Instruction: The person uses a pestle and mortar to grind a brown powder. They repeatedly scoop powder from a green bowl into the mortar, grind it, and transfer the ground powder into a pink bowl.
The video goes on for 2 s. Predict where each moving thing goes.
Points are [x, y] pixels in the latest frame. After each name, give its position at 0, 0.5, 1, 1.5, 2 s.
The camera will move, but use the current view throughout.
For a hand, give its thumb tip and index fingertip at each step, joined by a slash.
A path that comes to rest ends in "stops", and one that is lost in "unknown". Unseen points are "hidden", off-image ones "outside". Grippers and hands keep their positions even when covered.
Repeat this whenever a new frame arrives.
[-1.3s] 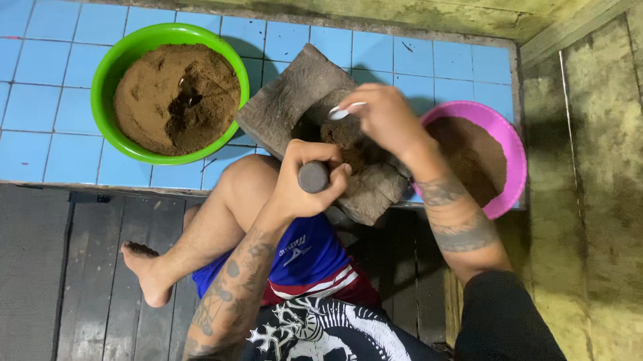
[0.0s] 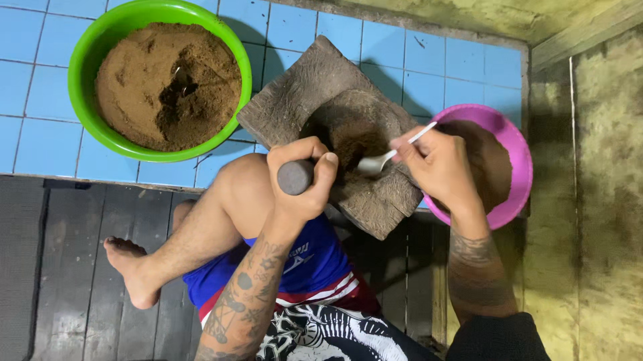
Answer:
white plastic spoon: [394, 151] [394, 155] [381, 160] [392, 160] [392, 141]
right hand: [398, 143]/[393, 146] [393, 144]/[392, 153] [377, 149]/[377, 156] [388, 150]/[389, 159] [387, 135]/[388, 141]

